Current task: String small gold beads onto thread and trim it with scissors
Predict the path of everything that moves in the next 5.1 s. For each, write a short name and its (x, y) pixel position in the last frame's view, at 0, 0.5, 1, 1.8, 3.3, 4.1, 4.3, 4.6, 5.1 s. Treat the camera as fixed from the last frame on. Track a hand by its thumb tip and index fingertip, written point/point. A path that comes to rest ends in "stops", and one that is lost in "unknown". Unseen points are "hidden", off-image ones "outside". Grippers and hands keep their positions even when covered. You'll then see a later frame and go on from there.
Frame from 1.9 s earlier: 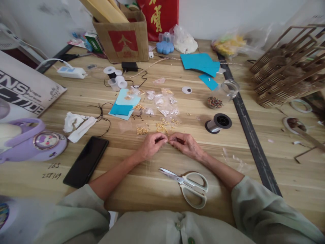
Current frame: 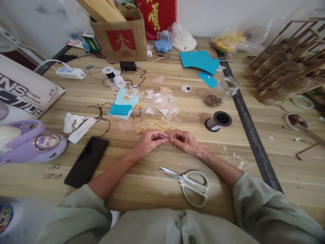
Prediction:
thread strung with gold beads: (169, 139) (167, 140) (168, 140) (168, 140) (168, 144) (173, 142) (173, 141) (176, 140) (178, 137)
left hand: (168, 142)/(169, 138) (168, 142)/(168, 133) (168, 142)/(169, 137) (168, 142)/(167, 144) (156, 150)/(155, 153) (167, 147)/(166, 149) (167, 146)/(165, 149) (167, 141)/(167, 145) (171, 138)/(171, 138)
right hand: (170, 140)/(171, 142) (169, 143)/(168, 142) (170, 142)/(170, 143) (170, 142)/(170, 143) (175, 144)/(169, 143) (184, 143)/(184, 145) (186, 143)/(184, 145) (189, 141)/(189, 144) (194, 137)/(192, 138)

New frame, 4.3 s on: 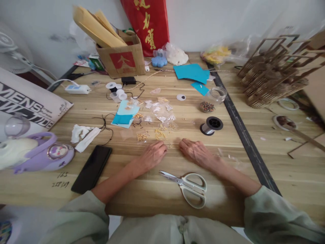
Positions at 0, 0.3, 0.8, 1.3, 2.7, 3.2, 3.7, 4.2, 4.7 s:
thread strung with gold beads: (172, 146) (174, 145) (176, 142) (176, 141) (175, 144) (175, 146) (175, 147) (178, 147) (179, 147)
left hand: (166, 151)/(165, 154) (165, 146)/(166, 150) (169, 143)/(169, 143) (167, 142)/(169, 143) (163, 146)/(163, 148) (165, 146)/(163, 148) (168, 151)/(164, 154) (168, 155)/(167, 158) (165, 151)/(176, 148)
right hand: (183, 147)/(182, 149) (185, 145)/(186, 148) (190, 141)/(188, 142) (190, 139)/(186, 141) (188, 144)/(189, 145) (186, 145)/(189, 147) (185, 148)/(189, 151) (189, 152)/(191, 154) (194, 161)/(185, 152)

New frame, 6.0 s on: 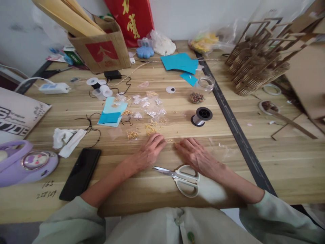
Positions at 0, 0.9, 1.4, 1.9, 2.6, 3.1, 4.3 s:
white-handled scissors: (179, 177) (179, 177) (179, 177) (179, 177) (180, 178) (183, 177) (193, 155)
left hand: (159, 148)/(168, 143) (161, 148)/(170, 145) (166, 143)/(167, 140) (172, 147)/(170, 149) (169, 144)/(167, 147) (169, 143)/(168, 145) (168, 141)/(169, 143)
right hand: (185, 154)/(176, 149) (170, 140)/(168, 140) (173, 141)/(172, 143) (174, 147)/(170, 147) (186, 179)/(182, 171) (187, 183)/(180, 175) (193, 161)/(189, 147)

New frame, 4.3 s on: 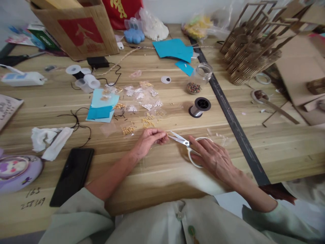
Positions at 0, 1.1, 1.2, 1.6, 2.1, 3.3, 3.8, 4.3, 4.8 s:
white-handled scissors: (193, 146) (191, 145) (190, 144) (188, 144) (188, 144) (188, 146) (206, 147) (211, 148) (211, 148)
right hand: (193, 153)/(189, 139) (193, 149)/(186, 136) (191, 149)/(185, 135) (189, 147)/(183, 134) (189, 147)/(182, 133) (188, 148)/(185, 137) (206, 151)/(206, 142) (191, 145)/(185, 138) (175, 140)/(172, 139)

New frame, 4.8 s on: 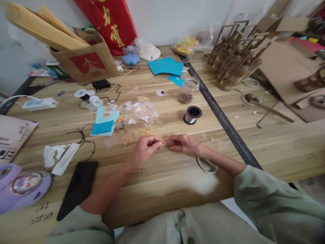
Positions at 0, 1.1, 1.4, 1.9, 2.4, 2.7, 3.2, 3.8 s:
thread strung with gold beads: (165, 143) (169, 153) (167, 148) (163, 144) (163, 146) (166, 146) (165, 144) (156, 146)
left hand: (163, 144)/(164, 145) (169, 154)/(168, 155) (165, 149)/(166, 150) (160, 146)/(161, 140) (156, 150)/(158, 147) (158, 154)/(164, 149) (154, 153)/(163, 145) (150, 160)/(158, 154)
right hand: (171, 148)/(169, 148) (172, 158)/(171, 158) (171, 151)/(172, 153) (173, 150)/(171, 148) (183, 158)/(169, 147) (185, 161)/(171, 149) (184, 160)/(170, 148) (172, 151)/(162, 147)

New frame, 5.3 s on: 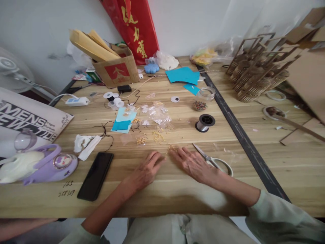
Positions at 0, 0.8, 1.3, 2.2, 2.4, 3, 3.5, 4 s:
left hand: (156, 166)/(167, 161) (158, 169)/(166, 159) (162, 166)/(165, 158) (153, 163)/(157, 157) (155, 164)/(160, 159) (165, 163)/(168, 154) (171, 160)/(175, 149) (171, 159)/(174, 148)
right hand: (185, 160)/(171, 152) (188, 166)/(173, 154) (192, 166)/(178, 154) (177, 175)/(167, 166) (176, 174)/(167, 165) (179, 165)/(177, 152) (179, 166)/(177, 152) (180, 168)/(178, 156)

